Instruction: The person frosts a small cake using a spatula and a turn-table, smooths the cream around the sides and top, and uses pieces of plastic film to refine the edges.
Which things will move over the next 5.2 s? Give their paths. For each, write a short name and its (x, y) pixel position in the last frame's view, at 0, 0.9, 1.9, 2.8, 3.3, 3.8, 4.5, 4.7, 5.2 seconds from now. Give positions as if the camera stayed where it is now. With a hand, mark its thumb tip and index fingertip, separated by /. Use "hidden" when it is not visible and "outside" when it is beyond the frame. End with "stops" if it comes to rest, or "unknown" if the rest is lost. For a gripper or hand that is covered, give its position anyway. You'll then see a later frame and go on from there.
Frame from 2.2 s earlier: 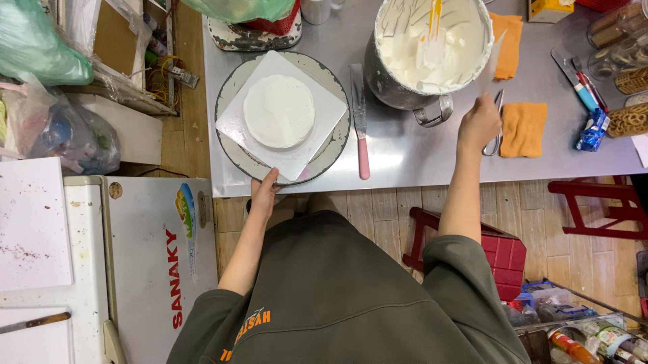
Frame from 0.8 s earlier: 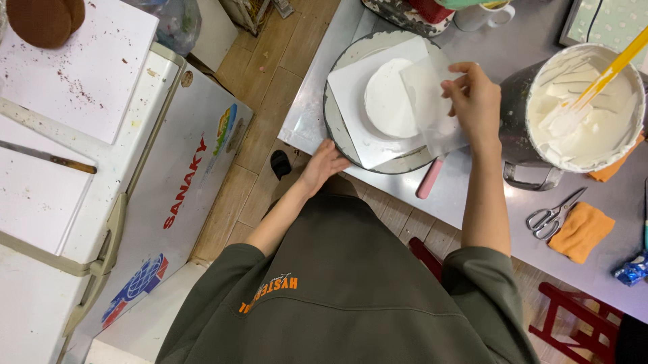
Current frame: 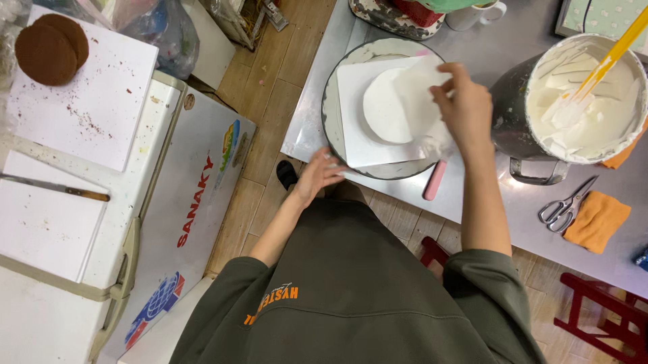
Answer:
clear plastic film sheet: (425, 106) (419, 100) (413, 111) (415, 117) (393, 112) (553, 177) (500, 179) (469, 175) (460, 173)
left hand: (322, 154)/(330, 149) (319, 151)/(332, 147) (308, 139)/(319, 133) (323, 147)/(325, 143) (331, 147)/(336, 144) (329, 141)/(326, 132) (308, 111)/(309, 107) (312, 124)/(312, 120) (323, 122)/(323, 124)
right hand: (431, 87)/(439, 69) (427, 77)/(437, 59) (403, 89)/(412, 69) (420, 84)/(434, 64) (391, 91)/(398, 71) (566, 178)/(591, 172) (524, 212)/(509, 212) (482, 190)/(499, 171) (473, 162)/(477, 152)

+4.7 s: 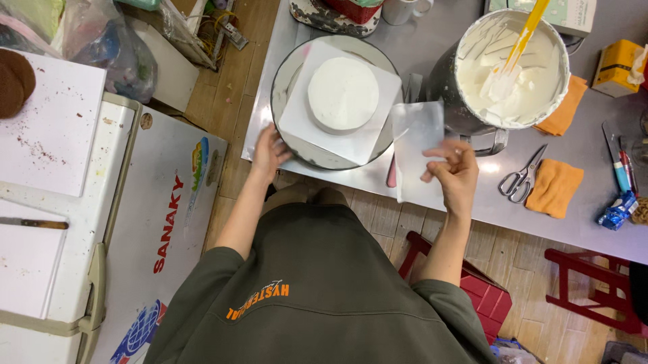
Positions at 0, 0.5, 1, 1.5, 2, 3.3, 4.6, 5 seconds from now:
clear plastic film sheet: (419, 152) (413, 153) (397, 147) (392, 150) (393, 153) (609, 178) (600, 116) (556, 122)
left hand: (269, 124)/(272, 122) (278, 121)/(283, 125) (322, 172)/(328, 177) (274, 143)/(318, 149) (267, 147)/(307, 150) (318, 151)/(336, 158) (299, 148)/(314, 149) (298, 146)/(312, 149)
right hand: (433, 165)/(445, 144) (422, 140)/(425, 130) (404, 129)/(407, 122) (399, 133)/(401, 125) (400, 135)/(401, 128) (593, 189)/(630, 185) (613, 121)/(609, 121) (583, 130)/(577, 133)

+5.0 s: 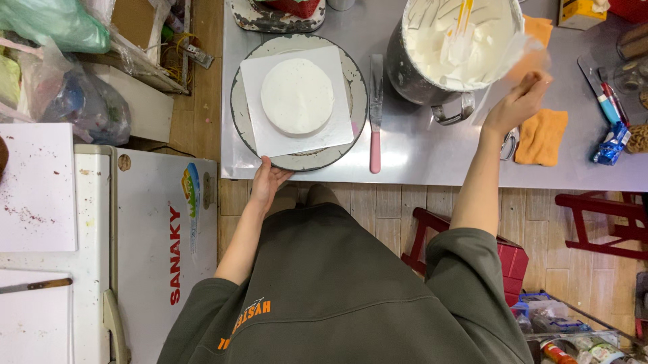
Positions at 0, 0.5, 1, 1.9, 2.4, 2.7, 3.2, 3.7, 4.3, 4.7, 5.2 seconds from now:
round chipped metal turntable: (299, 102) (300, 102) (293, 97) (282, 88) (292, 90) stops
white frosted cake on square board: (297, 96) (299, 95) (291, 91) (279, 80) (289, 81) stops
clear plastic film sheet: (508, 73) (490, 153) (539, 162) (464, 215) (369, 211) (322, 214) (246, 273) (200, 286) (186, 314) (175, 326) (228, 290)
orange cloth: (541, 138) (541, 138) (541, 138) (419, 175) (304, 183) (269, 189) (234, 239) (204, 262) (245, 276) (235, 287) (266, 270)
left hand: (263, 156)/(281, 154) (265, 154)/(286, 154) (260, 159)/(278, 156) (267, 146)/(292, 151) (245, 181)/(261, 165) (211, 203)/(205, 216) (200, 249)/(219, 231) (178, 319)/(163, 284) (191, 326)/(183, 321) (171, 349)/(167, 335) (215, 318)/(215, 298)
right hand: (536, 75)/(531, 78) (511, 132)/(495, 139) (562, 130)/(546, 131) (436, 174)/(433, 170) (323, 186)/(312, 192) (273, 199)/(267, 205) (187, 247)/(202, 259) (200, 278)/(213, 270) (185, 332)/(202, 321) (182, 337)/(194, 330) (235, 288)/(252, 285)

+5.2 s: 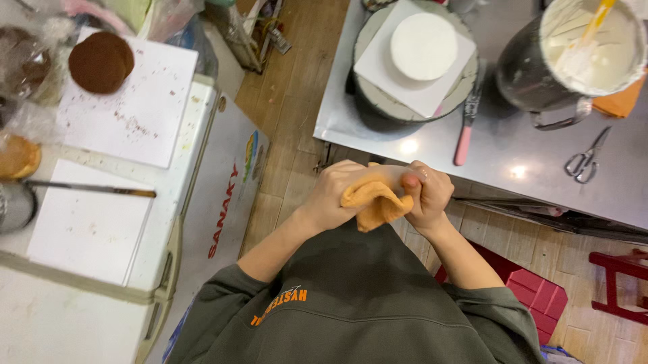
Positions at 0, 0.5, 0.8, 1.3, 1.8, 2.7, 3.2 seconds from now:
round chipped metal turntable: (416, 61) (416, 61) (416, 61) (416, 61) (416, 61) (403, 55) (405, 61)
white frosted cake on square board: (423, 47) (423, 47) (423, 47) (423, 47) (423, 47) (409, 42) (411, 48)
clear plastic film sheet: (387, 179) (577, 111) (581, 182) (515, 207) hidden hidden hidden
orange cloth: (374, 201) (480, 182) (479, 171) (479, 184) (534, 149) stops
left hand: (373, 199)/(376, 181) (502, 175)/(506, 162) (514, 152)/(518, 132) (517, 146)/(523, 146) (417, 132)/(421, 134) (393, 127)/(379, 117) (380, 92)/(371, 94)
right hand: (404, 171)/(407, 181) outside/(610, 115) (630, 136)/(593, 141) (520, 165)/(500, 169) (587, 144)/(565, 148) (454, 135)/(456, 120) (456, 126)/(455, 115)

